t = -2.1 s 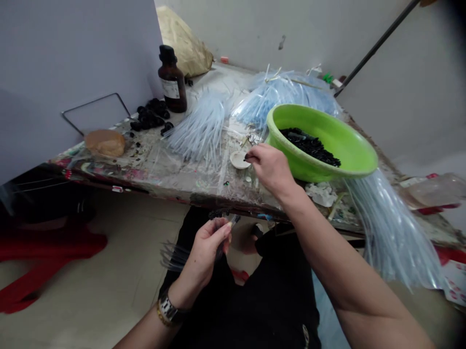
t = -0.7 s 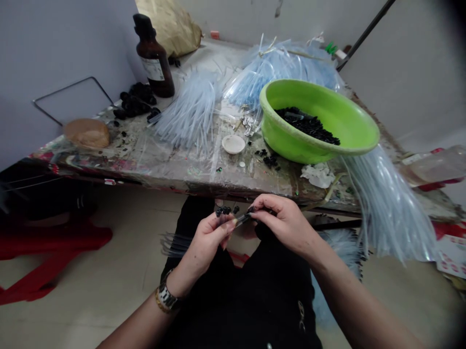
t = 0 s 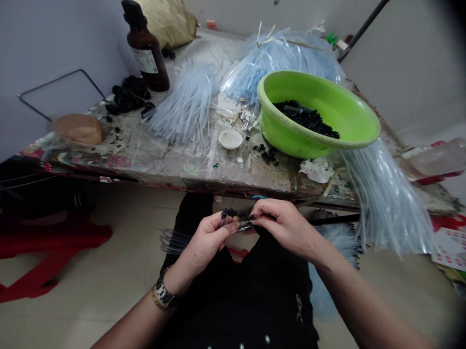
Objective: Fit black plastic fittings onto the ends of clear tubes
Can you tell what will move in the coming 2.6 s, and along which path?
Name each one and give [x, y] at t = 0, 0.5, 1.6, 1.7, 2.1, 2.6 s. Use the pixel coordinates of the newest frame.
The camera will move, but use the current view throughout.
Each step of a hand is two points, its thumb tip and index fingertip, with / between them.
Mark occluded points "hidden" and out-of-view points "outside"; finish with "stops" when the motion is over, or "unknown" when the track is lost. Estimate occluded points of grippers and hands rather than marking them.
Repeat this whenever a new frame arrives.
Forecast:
bundle of clear tubes with black fittings: [215, 229] [216, 228] [216, 230] [217, 232] [217, 228] [224, 204]
left hand: [239, 224]/[238, 229] [241, 224]/[241, 227] [246, 228]/[244, 233] [248, 229]/[244, 236] [244, 224]/[242, 226] [244, 195]/[242, 194]
right hand: [254, 218]/[258, 226] [252, 219]/[255, 225] [253, 222]/[259, 230] [253, 222]/[259, 230] [252, 216]/[251, 219] [219, 247]/[216, 220]

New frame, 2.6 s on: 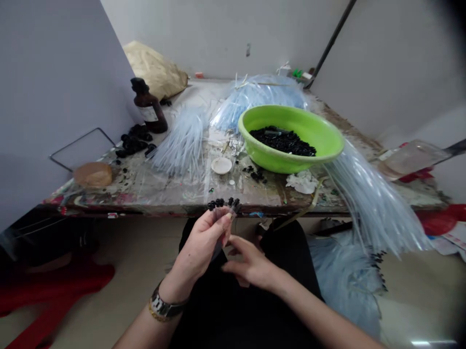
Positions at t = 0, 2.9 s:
bundle of clear tubes with black fittings: [218, 225] [360, 196]
left hand: [234, 216]/[234, 214] [272, 256]/[266, 252]
right hand: [221, 268]/[217, 242] [341, 165]/[357, 154]

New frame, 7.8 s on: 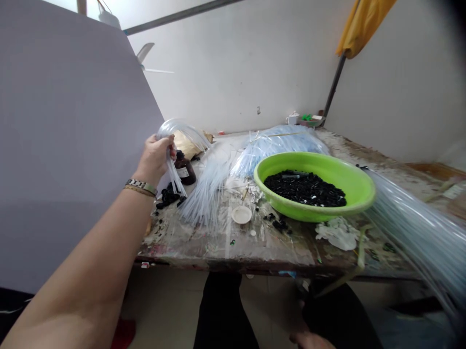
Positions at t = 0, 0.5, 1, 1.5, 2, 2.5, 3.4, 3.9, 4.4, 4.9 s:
bundle of bare clear tubes: [172, 131] [142, 129] outside outside [264, 337] [256, 332] [259, 337] [260, 347] stops
left hand: [177, 141]/[171, 140] [137, 209]/[143, 201] outside outside [245, 341]/[254, 311] [250, 310]/[249, 300] [250, 309]/[252, 294] [254, 315]/[256, 305] [248, 311]/[248, 301] [250, 316]/[252, 311]

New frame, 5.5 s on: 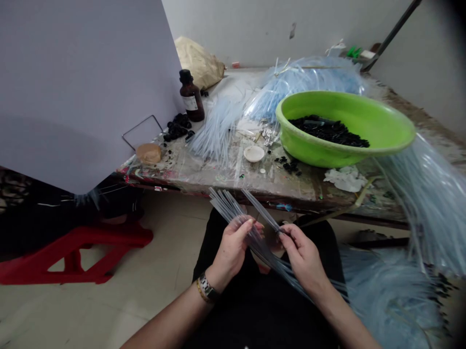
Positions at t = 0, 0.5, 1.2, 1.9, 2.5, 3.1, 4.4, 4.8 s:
bundle of bare clear tubes: [256, 244] [259, 247] [262, 245] [265, 247] [265, 247] [258, 236] [176, 194] [260, 232]
few loose clear tubes: [268, 217] [266, 211] [260, 195] [259, 189] [280, 206] hidden hidden hidden
left hand: [254, 220]/[254, 221] [260, 224]/[259, 221] [261, 224]/[263, 219] [265, 230]/[270, 228] [264, 227]/[268, 221] [255, 205]/[259, 199] [207, 211]/[197, 213] [270, 244]/[265, 243]
right hand: [280, 235]/[276, 237] [267, 224]/[263, 226] [262, 203]/[264, 211] [257, 197]/[262, 206] [283, 216]/[273, 211] unknown

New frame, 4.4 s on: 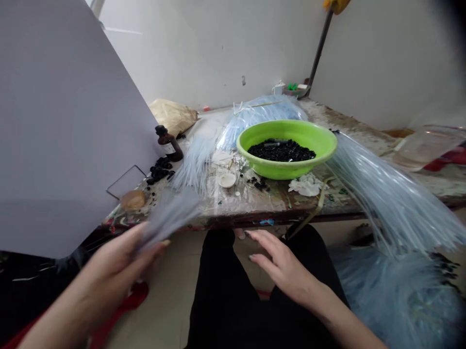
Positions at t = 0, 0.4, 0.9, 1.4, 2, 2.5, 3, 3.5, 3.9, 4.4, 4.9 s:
bundle of bare clear tubes: [149, 238] [237, 255] [244, 252] [248, 256] [245, 253] [245, 254] [235, 246] [223, 235] [218, 234] [217, 232] [222, 232]
left hand: [179, 246]/[171, 250] [248, 264]/[246, 264] [254, 263]/[256, 273] [262, 272]/[263, 275] [257, 254]/[260, 265] [257, 254]/[260, 270] [247, 239]/[251, 250] [235, 231]/[234, 236] [229, 228]/[228, 237] [228, 228]/[227, 233] [233, 230]/[231, 232]
right hand: [254, 253]/[244, 234] [245, 247]/[240, 231] [248, 233]/[244, 232] [257, 219]/[245, 216] [263, 215]/[253, 208] [259, 230]/[246, 221] [267, 216]/[261, 211] [258, 207]/[253, 207] [260, 187]/[257, 187] [255, 186]/[256, 187] [257, 185]/[256, 187]

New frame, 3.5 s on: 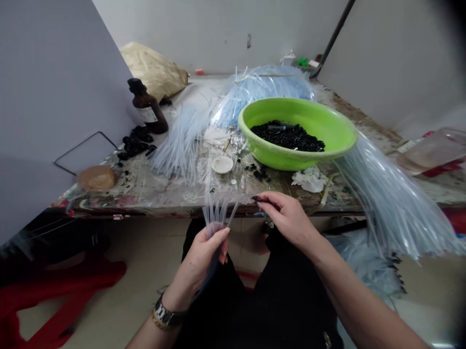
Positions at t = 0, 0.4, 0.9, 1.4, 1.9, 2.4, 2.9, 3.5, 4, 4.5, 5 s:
bundle of bare clear tubes: [215, 233] [209, 231] [208, 228] [214, 229] [208, 222] [204, 220] [204, 220] [200, 221] [201, 226] [205, 231] [211, 234]
small black plastic fitting: hidden hidden hidden [253, 173] [253, 170] [243, 168] [226, 162] [221, 167] [223, 168] [236, 203] [240, 211]
left hand: [230, 229]/[228, 234] [224, 226]/[221, 235] [222, 225]/[220, 230] [227, 228]/[224, 229] [222, 218]/[220, 222] [218, 217]/[218, 220] [215, 216]/[216, 219] [212, 215]/[213, 221] [214, 218]/[216, 218] [221, 224]/[223, 222] [227, 230]/[230, 230]
right hand: [260, 203]/[254, 203] [262, 178]/[258, 177] [255, 175]/[255, 176] [257, 175]/[255, 176] [256, 173]/[253, 173] [244, 171]/[244, 173] [228, 161]/[227, 165] [223, 164]/[224, 168] [225, 170]/[226, 174] [238, 207]/[239, 211] [243, 213]/[245, 218]

